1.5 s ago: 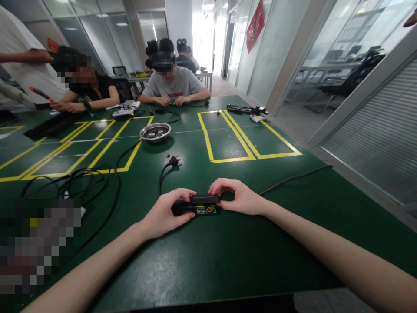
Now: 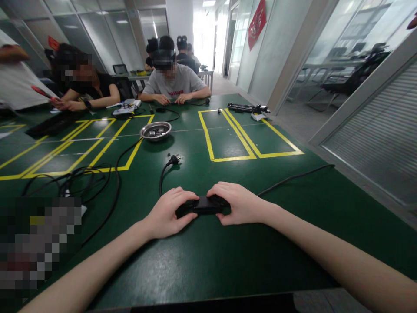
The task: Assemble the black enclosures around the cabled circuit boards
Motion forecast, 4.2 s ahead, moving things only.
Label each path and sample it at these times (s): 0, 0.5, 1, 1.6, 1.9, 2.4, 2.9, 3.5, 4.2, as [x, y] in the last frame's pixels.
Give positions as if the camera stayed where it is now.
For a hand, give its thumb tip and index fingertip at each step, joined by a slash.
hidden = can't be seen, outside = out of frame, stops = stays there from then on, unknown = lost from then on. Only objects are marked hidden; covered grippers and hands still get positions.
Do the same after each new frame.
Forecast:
black enclosure top cover: [208, 203] [207, 202] [208, 207] [206, 207] [206, 208] [205, 209] [206, 208] [205, 202] [199, 205]
left hand: [194, 213]/[199, 201] [197, 214]/[200, 202] [197, 212]/[200, 205] [202, 212]/[202, 204] [203, 214]/[203, 206] stops
right hand: [220, 214]/[209, 203] [218, 213]/[207, 200] [216, 212]/[211, 206] [212, 212]/[209, 206] [211, 213]/[209, 207] [211, 214]/[211, 209] [213, 211]/[210, 206] [217, 203]/[201, 195] [207, 219]/[196, 201]

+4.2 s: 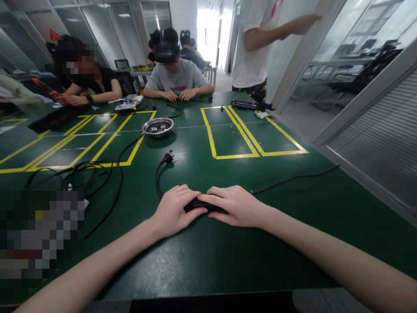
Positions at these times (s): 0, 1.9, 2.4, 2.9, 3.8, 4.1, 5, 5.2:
circuit board with black power cable: hidden hidden hidden [279, 151] [249, 165] [234, 172] [209, 202] [209, 201]
black enclosure top cover: [201, 202] hidden [281, 144] [284, 142] [243, 157] [225, 164] [204, 186] [203, 185]
black enclosure bottom shell: hidden hidden [278, 150] [277, 155] [241, 168] [223, 175] [211, 221] [211, 221]
left hand: [207, 209]/[203, 200] [195, 202]/[203, 191] [195, 202]/[203, 191] [196, 204]/[204, 195] [197, 205]/[204, 197] [198, 206]/[206, 192] [197, 203]/[199, 202] [196, 202]/[198, 200]

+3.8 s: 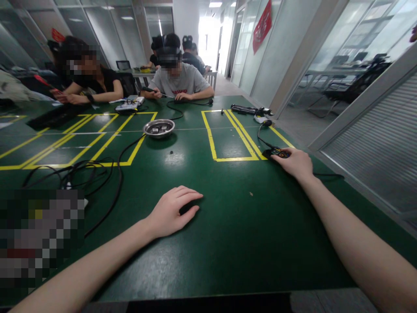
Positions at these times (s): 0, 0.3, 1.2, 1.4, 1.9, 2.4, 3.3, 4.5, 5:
circuit board with black power cable: [248, 168] [234, 174] [209, 203] [209, 202] [208, 201] [208, 201] [208, 201] [210, 204] [211, 215]
black enclosure top cover: [242, 161] [225, 167] [204, 188] [203, 187] [202, 187] [201, 186] [205, 186] stops
black enclosure bottom shell: [241, 171] [223, 177] [211, 222] stops
left hand: [197, 206]/[204, 199] [198, 208]/[206, 193] [197, 205]/[199, 203] [195, 204]/[197, 202] [195, 202]/[196, 200] [195, 202]/[196, 198] [194, 202]/[196, 200] [190, 207]/[193, 207] [191, 219]/[192, 222]

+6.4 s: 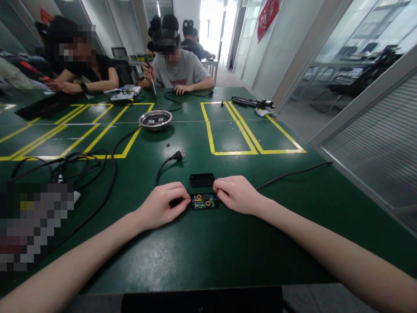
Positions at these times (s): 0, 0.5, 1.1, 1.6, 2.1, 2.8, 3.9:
black enclosure top cover: [202, 180] [202, 180] [202, 183] [202, 187] [203, 187] [204, 188] [205, 199]
left hand: [188, 200]/[189, 206] [188, 199]/[190, 202] [192, 214]/[197, 188] [190, 211]/[194, 184] [190, 211]/[198, 176] [190, 210]/[201, 178] [192, 211]/[203, 197]
right hand: [218, 190]/[217, 196] [217, 188]/[216, 192] [214, 188]/[208, 178] [215, 189]/[207, 185] [215, 192]/[212, 184] [213, 190]/[212, 183] [214, 210]/[210, 197]

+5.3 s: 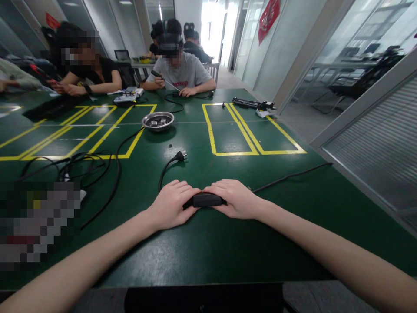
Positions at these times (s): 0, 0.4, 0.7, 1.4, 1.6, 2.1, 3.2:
black enclosure top cover: [207, 199] [208, 201] [207, 201] [205, 198] [203, 196] [207, 195] [238, 151]
black enclosure bottom shell: [207, 206] [208, 207] [207, 207] [206, 205] [208, 204] [206, 202] [236, 157]
left hand: [200, 204]/[201, 196] [202, 207]/[203, 197] [204, 210]/[204, 197] [205, 207]/[203, 191] [202, 199]/[201, 197] [203, 203]/[199, 196] [194, 195]/[201, 183]
right hand: [209, 205]/[202, 197] [206, 212]/[206, 200] [205, 212]/[206, 199] [208, 206]/[203, 192] [213, 197]/[201, 189] [210, 205]/[206, 193] [235, 160]/[233, 145]

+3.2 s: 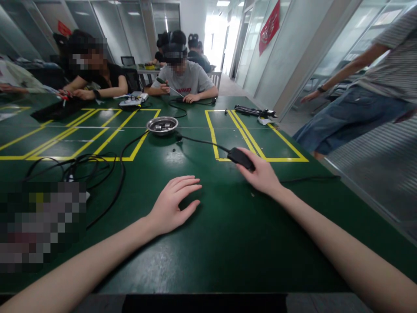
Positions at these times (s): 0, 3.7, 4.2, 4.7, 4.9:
circuit board with black power cable: hidden hidden [293, 152] [275, 157] [255, 161]
black enclosure top cover: [240, 157] hidden [289, 148] [273, 151] [253, 155]
black enclosure bottom shell: [238, 163] hidden [277, 157] [264, 157] [246, 163]
left hand: [197, 200]/[204, 188] [198, 205]/[203, 201] stops

